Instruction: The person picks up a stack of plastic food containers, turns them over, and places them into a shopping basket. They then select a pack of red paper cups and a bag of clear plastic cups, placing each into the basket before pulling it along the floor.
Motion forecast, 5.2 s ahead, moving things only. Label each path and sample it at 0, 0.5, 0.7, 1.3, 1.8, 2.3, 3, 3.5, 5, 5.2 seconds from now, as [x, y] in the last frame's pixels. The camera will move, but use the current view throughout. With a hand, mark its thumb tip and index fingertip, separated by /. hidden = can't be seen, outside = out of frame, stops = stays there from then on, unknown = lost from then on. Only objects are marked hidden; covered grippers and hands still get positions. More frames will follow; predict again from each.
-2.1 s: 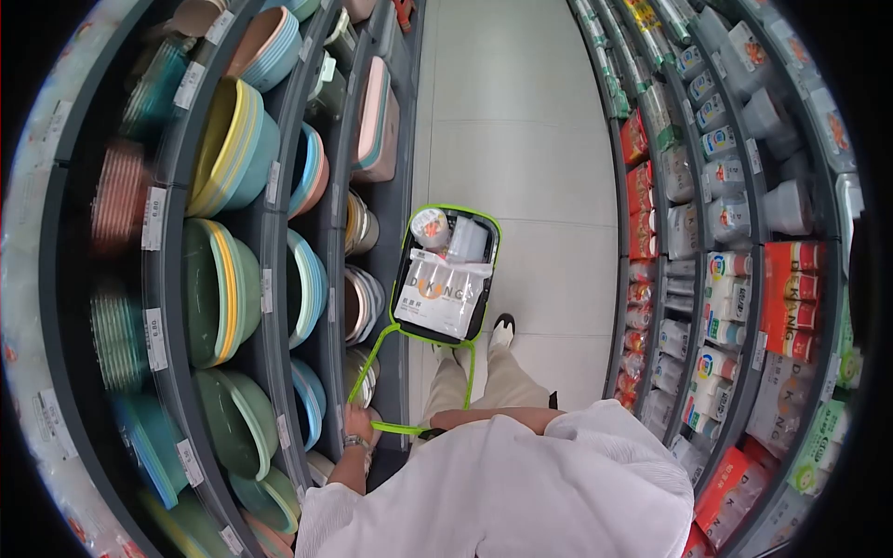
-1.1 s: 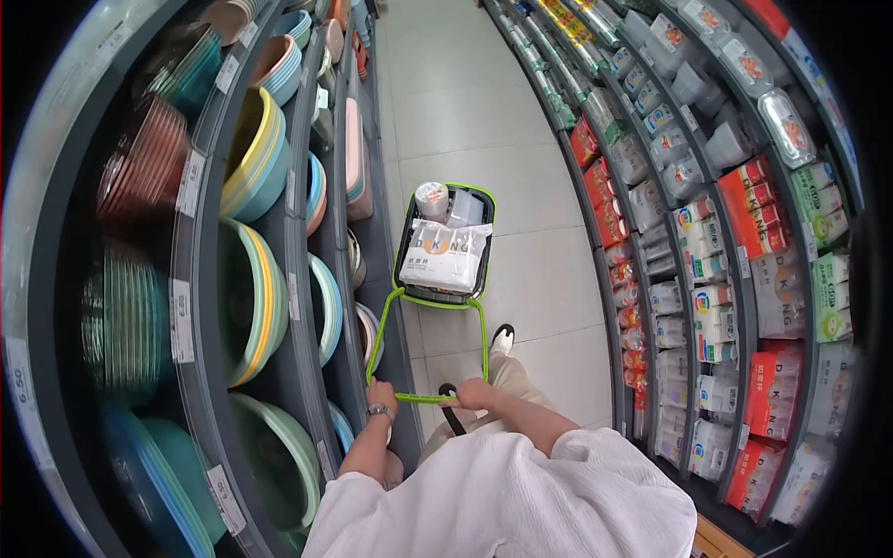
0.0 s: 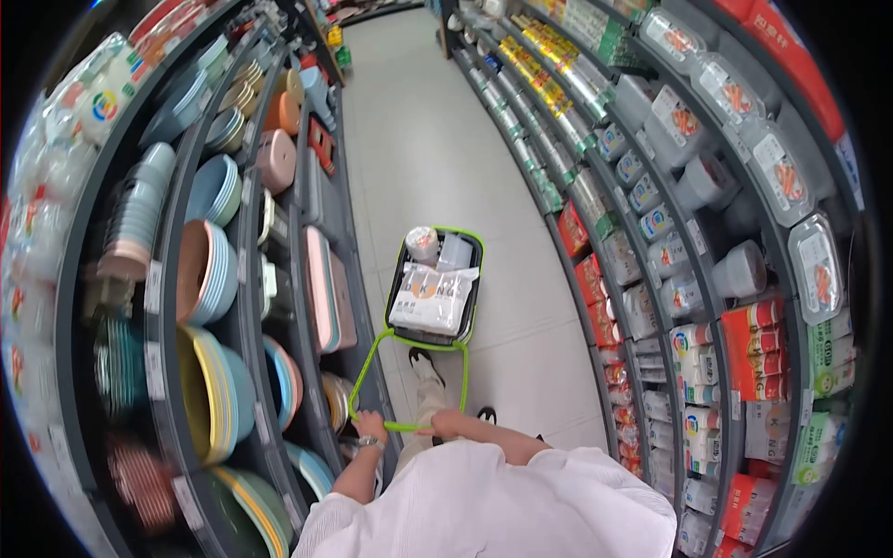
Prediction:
black shopping basket with green rim and handle: [435, 289] [431, 215] [440, 187] [471, 136] [475, 95] [460, 67] [470, 39] [467, 39] [478, 64] [485, 71]
white bag of clear plastic cups: [431, 300] [433, 227] [442, 200] [467, 153] [474, 109] [465, 80] [470, 54] [468, 54] [477, 78] [483, 85]
left hand: [377, 421]/[376, 419] [377, 335]/[378, 330] [399, 302]/[398, 297] [436, 244]/[429, 244] [469, 177]/[465, 175] [459, 119]/[468, 119] [455, 75]/[454, 70] [456, 74]/[449, 71] [445, 114]/[442, 117] [442, 127]/[436, 132]
right hand: [416, 435]/[443, 431] [415, 341]/[443, 345] [436, 303]/[463, 307] [471, 235]/[491, 242] [505, 170]/[523, 173] [501, 114]/[511, 116] [485, 64]/[497, 75] [482, 58]/[493, 70] [492, 79]/[500, 90] [497, 92]/[505, 103]

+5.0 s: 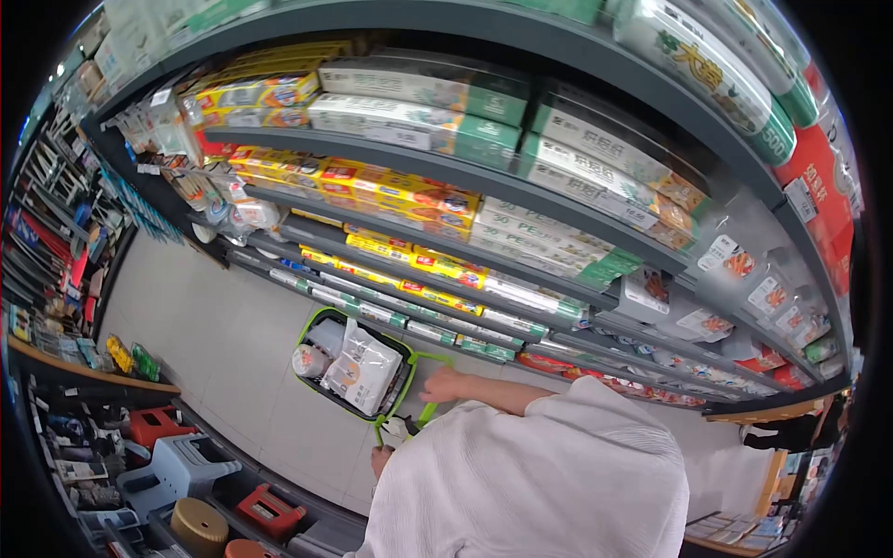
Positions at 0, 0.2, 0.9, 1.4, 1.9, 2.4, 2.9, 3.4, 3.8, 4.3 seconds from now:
black shopping basket with green rim and handle: [354, 364] [364, 361] [399, 382] [410, 402] [435, 406] [433, 395] [416, 395] stops
white bag of clear plastic cups: [361, 368] [373, 366] [408, 385] [421, 407] [448, 410] [448, 398] [429, 396] [438, 404] [440, 408] [419, 427]
left hand: [397, 451]/[391, 450] [409, 462]/[407, 467] [447, 474]/[443, 480] [489, 482]/[479, 484] [499, 485]/[491, 484] [436, 457]/[431, 458] [386, 431]/[375, 432] [383, 422]/[371, 424] [410, 431]/[403, 437] [426, 439]/[432, 438]
right hand: [423, 398]/[438, 394] [447, 408]/[460, 401] [487, 417]/[494, 411] [513, 424]/[524, 417] [517, 418]/[529, 413] [471, 371]/[471, 363] [419, 362]/[419, 337] [444, 383]/[456, 366] [441, 393]/[453, 378] [422, 424]/[431, 403]

